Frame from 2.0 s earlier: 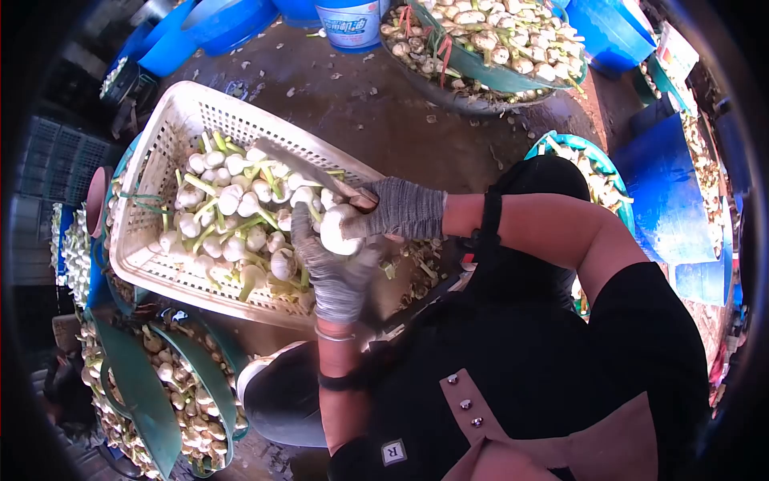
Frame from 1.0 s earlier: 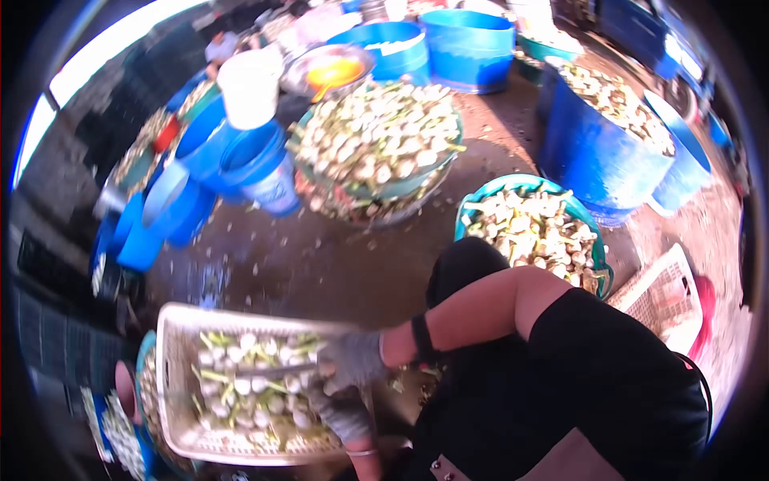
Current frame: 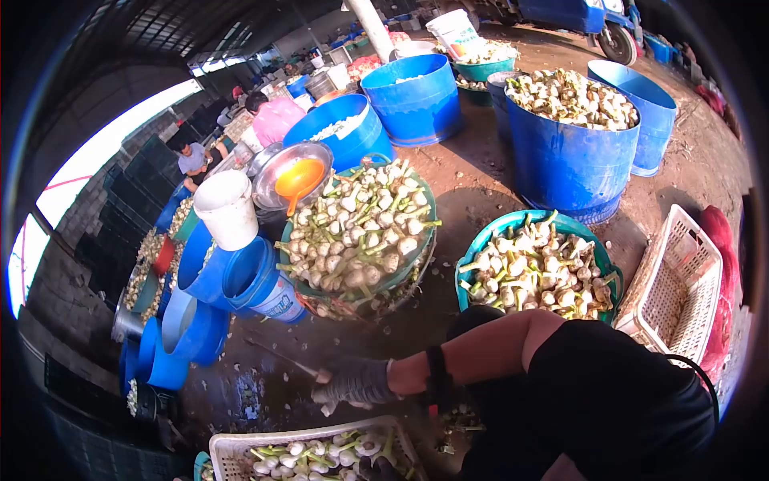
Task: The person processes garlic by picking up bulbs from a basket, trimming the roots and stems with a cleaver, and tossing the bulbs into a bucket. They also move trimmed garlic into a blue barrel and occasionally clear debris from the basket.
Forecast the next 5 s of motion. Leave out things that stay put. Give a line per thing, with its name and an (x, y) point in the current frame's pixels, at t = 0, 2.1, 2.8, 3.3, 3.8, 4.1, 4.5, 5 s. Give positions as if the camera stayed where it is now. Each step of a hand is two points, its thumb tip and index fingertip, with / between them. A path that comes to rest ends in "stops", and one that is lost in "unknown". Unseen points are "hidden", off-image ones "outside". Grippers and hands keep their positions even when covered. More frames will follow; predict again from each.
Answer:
steel cleaver: (286, 358) (349, 427) (327, 303) (483, 191) (486, 110) (485, 81) (483, 57) (498, 88)
left hand: (384, 464)/(365, 459) (404, 476)/(418, 466) (265, 347)/(295, 347) (252, 216)/(279, 224) (225, 226)/(247, 228) (243, 190)/(262, 193) (309, 107)/(319, 114) (351, 109)/(351, 112)
right hand: (315, 391)/(325, 397) (366, 426)/(374, 417) (366, 296)/(381, 292) (520, 216)/(522, 209) (545, 110)/(549, 117) (559, 106)/(555, 100) (494, 63)/(495, 66) (500, 92)/(508, 95)

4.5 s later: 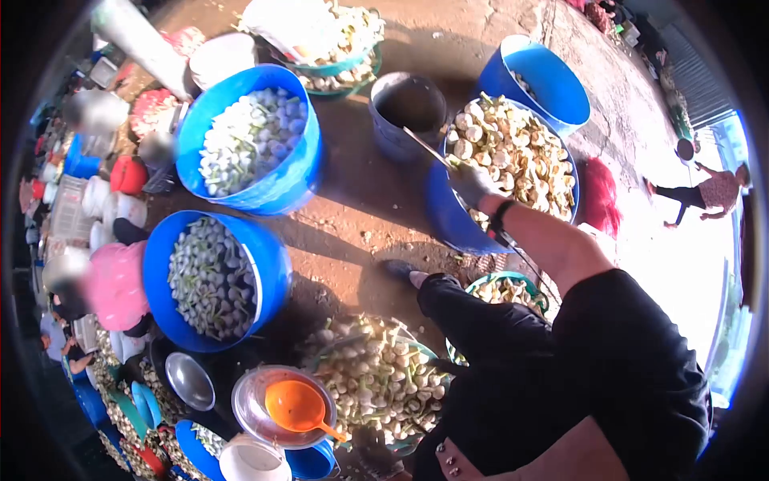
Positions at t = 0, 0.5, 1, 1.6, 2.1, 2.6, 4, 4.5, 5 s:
steel cleaver: (428, 149) (388, 115) (382, 122) (329, 203) (237, 176) (241, 184) (237, 196) (234, 199) (360, 130)
dark grey bucket: (406, 114) (405, 116) (400, 123) (361, 242) (330, 213) (330, 213) (330, 213) (330, 213) (344, 200)
left hand: (356, 439)/(356, 426) (288, 329)/(284, 324) (269, 301)/(244, 299) (274, 304)/(251, 298) (228, 276)/(224, 276) (223, 261)/(223, 260) (222, 264)/(222, 262) (207, 261)/(204, 259) (231, 204)/(216, 205)
right hand: (457, 177)/(457, 178) (397, 127)/(406, 128) (389, 136)/(400, 137) (334, 227)/(342, 223) (245, 187)/(248, 178) (248, 190)/(247, 184) (251, 186)/(245, 184) (257, 189)/(254, 183) (361, 153)/(364, 151)

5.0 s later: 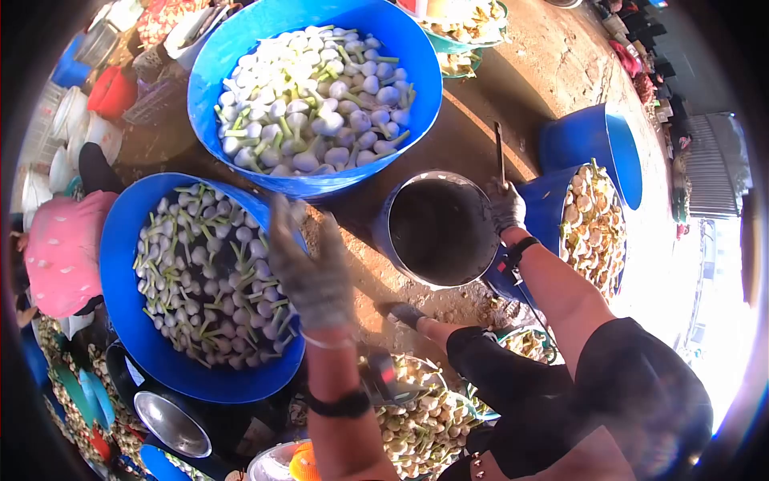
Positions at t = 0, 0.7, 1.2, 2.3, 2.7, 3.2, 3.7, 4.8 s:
steel cleaver: (500, 154) (496, 224) hidden outside outside outside outside outside
dark grey bucket: (439, 228) (434, 259) outside outside outside stops
left hand: (329, 224)/(283, 210) (420, 474)/(412, 471) outside outside outside outside outside outside
right hand: (492, 185)/(491, 182) (492, 258)/(496, 247) outside outside outside outside outside outside

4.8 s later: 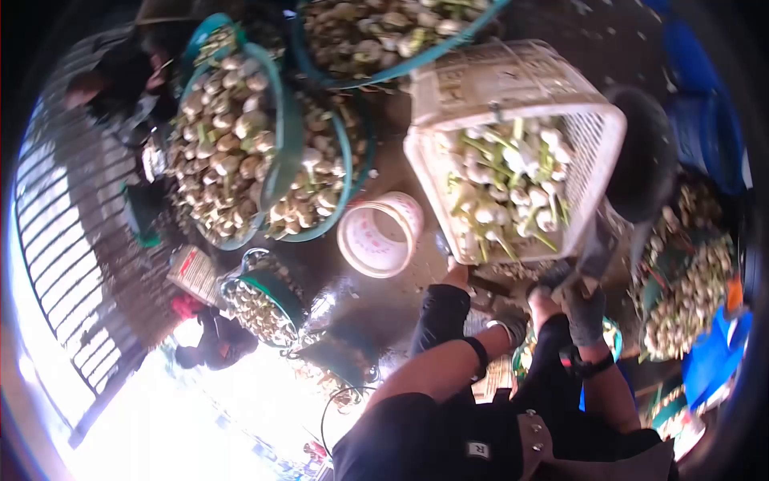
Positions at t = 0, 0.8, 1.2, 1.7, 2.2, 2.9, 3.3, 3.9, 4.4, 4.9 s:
steel cleaver: (596, 253) hidden hidden (618, 298) (600, 366) (595, 251) (551, 276) (517, 345) (522, 269) (553, 277)
left hand: (523, 325)/(526, 316) (540, 254)/(541, 244) (536, 243)/(537, 231) (532, 268)/(536, 254) (510, 292)/(511, 277) (538, 201)/(526, 186) (536, 261)/(540, 248) (498, 315)/(497, 294) (521, 311)/(522, 288) (519, 306)/(522, 272)
right hand: (568, 278)/(568, 282) (557, 253)/(559, 259) (566, 259)/(567, 263) (580, 307)/(578, 302) (557, 360)/(556, 346) (579, 275)/(586, 272) (567, 290)/(573, 282) (543, 339)/(544, 331) (548, 279)/(554, 274) (523, 307)/(529, 289)

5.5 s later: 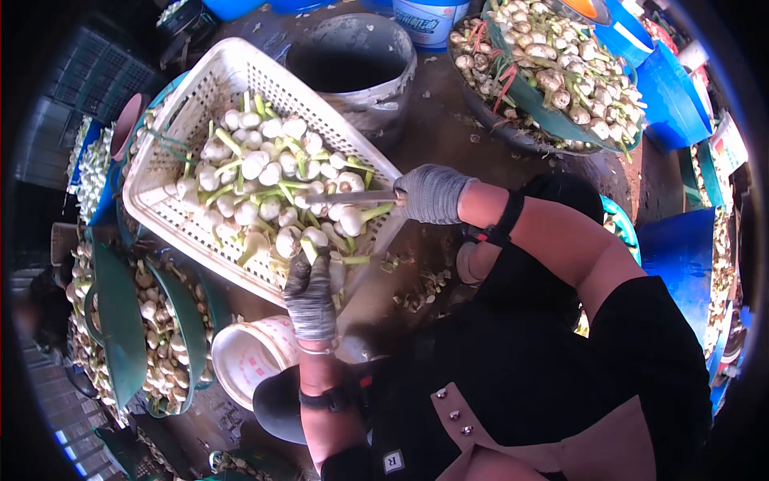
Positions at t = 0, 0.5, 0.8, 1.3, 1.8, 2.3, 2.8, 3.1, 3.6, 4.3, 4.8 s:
steel cleaver: (348, 198) (398, 37) (351, 136) (334, 204) (335, 155) (347, 152) (313, 245) (318, 274) (343, 257) (335, 194) (397, 68)
garlic bulb with stem: (314, 244) (343, 142) (368, 75) hidden hidden hidden hidden hidden hidden hidden hidden
garlic bulb with stem: hidden hidden hidden (315, 244) (306, 232) (301, 204) (297, 226) (309, 237) (319, 246) (353, 224) (345, 155)
left hand: (323, 257)/(322, 246) (356, 197)/(350, 175) (373, 210)/(363, 196) (340, 266)/(341, 247) (325, 243)/(298, 228) (255, 246)/(274, 223) (330, 257)/(313, 235) (323, 273)/(310, 256) (351, 273)/(342, 259) (397, 225)/(362, 195) (378, 159)/(356, 141)
right hand: (392, 208)/(402, 195) (404, 110)/(406, 117) (397, 172)/(398, 165) (380, 226)/(388, 214) (325, 186)/(331, 203) (330, 181)/(324, 193) (367, 225)/(363, 212) (372, 247)/(361, 232) (390, 218)/(388, 209) (384, 226)/(378, 191) (407, 120)/(420, 118)

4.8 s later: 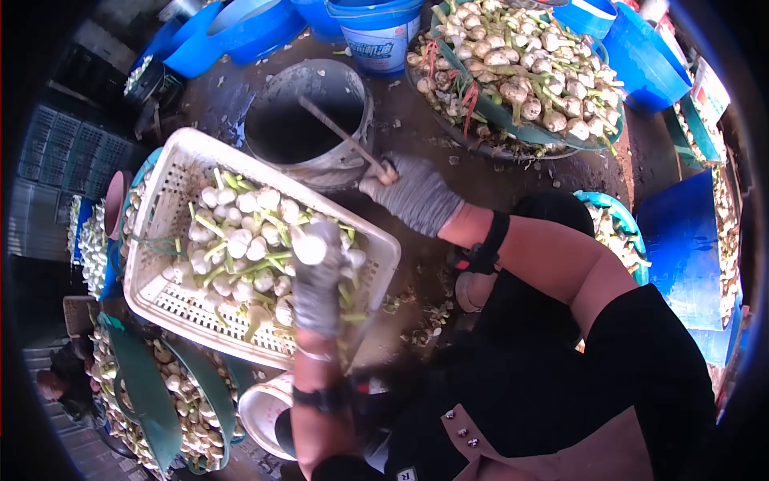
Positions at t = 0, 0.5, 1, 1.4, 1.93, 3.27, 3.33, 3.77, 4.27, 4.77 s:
steel cleaver: (342, 136) (313, 158) (307, 275) (351, 256) (301, 263) (325, 251) (329, 243) (311, 275) (315, 317) (315, 337)
garlic bulb with stem: (334, 241) (336, 238) (316, 290) (308, 334) (300, 307) (306, 344) (301, 349) (317, 308) (316, 298) (316, 290)
left hand: (340, 247)/(318, 225) (355, 256)/(321, 227) (300, 293)/(294, 267) (302, 349)/(297, 310) (326, 330)/(296, 301) (333, 339)/(326, 329) (333, 341)/(319, 328) (330, 317)/(304, 298) (345, 310)/(320, 291) (340, 306)/(314, 292)
right hand: (364, 192)/(378, 184) (348, 212)/(359, 204) (352, 284)/(359, 268) (365, 278)/(368, 267) (310, 294)/(332, 317) (373, 244)/(373, 237) (371, 242)/(374, 235) (323, 316)/(345, 296) (362, 317)/(362, 298) (361, 320)/(361, 306)

